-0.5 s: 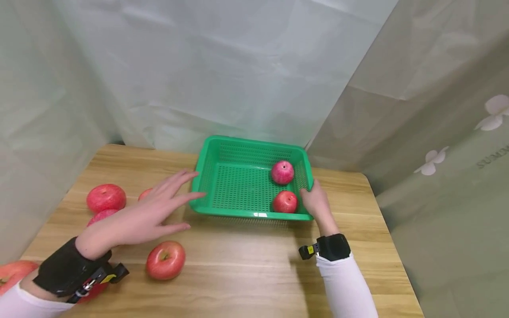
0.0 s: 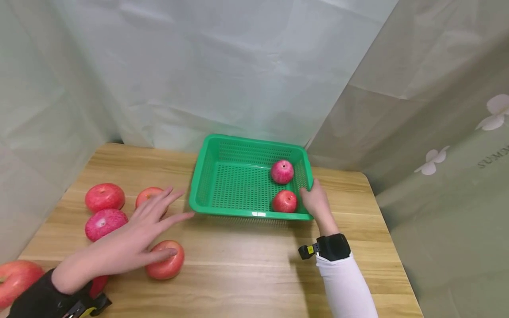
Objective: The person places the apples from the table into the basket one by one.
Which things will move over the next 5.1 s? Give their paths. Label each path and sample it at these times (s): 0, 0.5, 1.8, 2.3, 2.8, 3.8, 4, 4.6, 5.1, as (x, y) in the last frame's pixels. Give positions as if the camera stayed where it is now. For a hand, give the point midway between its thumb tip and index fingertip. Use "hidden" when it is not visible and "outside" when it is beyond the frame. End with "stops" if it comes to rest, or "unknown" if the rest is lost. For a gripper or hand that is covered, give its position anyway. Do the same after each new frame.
red apple: (165, 260) (165, 260) (168, 261) (167, 262) (166, 262) (178, 255) (182, 250) (195, 230) (199, 226)
left hand: (175, 236) (176, 262) (171, 269) (170, 268) (170, 266) (181, 263) (185, 258) (197, 237) (203, 232)

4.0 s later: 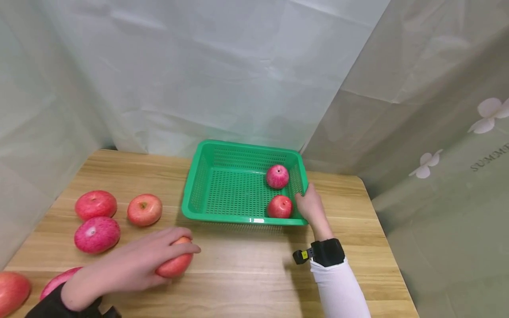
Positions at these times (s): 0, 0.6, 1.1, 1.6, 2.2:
red apple: (173, 258) (186, 237) (190, 232) (208, 211) (234, 192)
left hand: (177, 266) (189, 244) (195, 239) (210, 222) (235, 202)

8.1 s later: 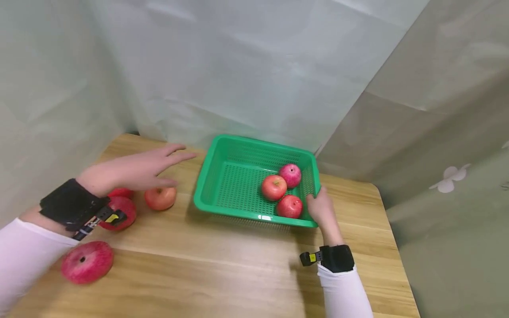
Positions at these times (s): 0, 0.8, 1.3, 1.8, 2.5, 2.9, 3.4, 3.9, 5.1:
pale orange-red apple: (160, 196) (160, 196) (162, 195) (162, 195) (164, 195) (162, 195) (162, 189) (164, 177) (168, 168)
left hand: (177, 170) (156, 194) (159, 197) (160, 201) (161, 202) (160, 201) (160, 191) (161, 180) (166, 172)

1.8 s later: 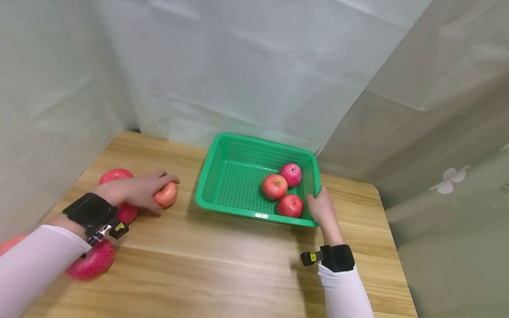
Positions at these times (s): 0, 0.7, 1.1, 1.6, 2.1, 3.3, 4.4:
pale orange-red apple: (164, 193) (165, 193) (164, 193) (164, 187) (166, 175) (170, 166) (226, 164)
left hand: (161, 199) (162, 200) (161, 199) (161, 189) (162, 178) (167, 170) (223, 168)

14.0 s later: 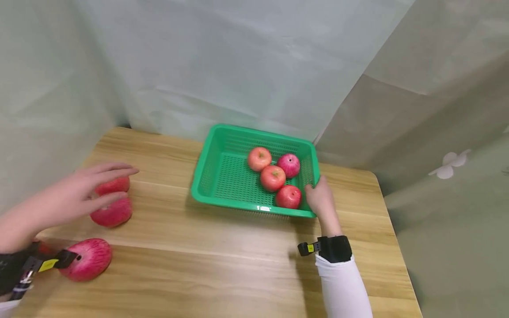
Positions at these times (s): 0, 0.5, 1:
left hand: (121, 189) (103, 232) (102, 251)

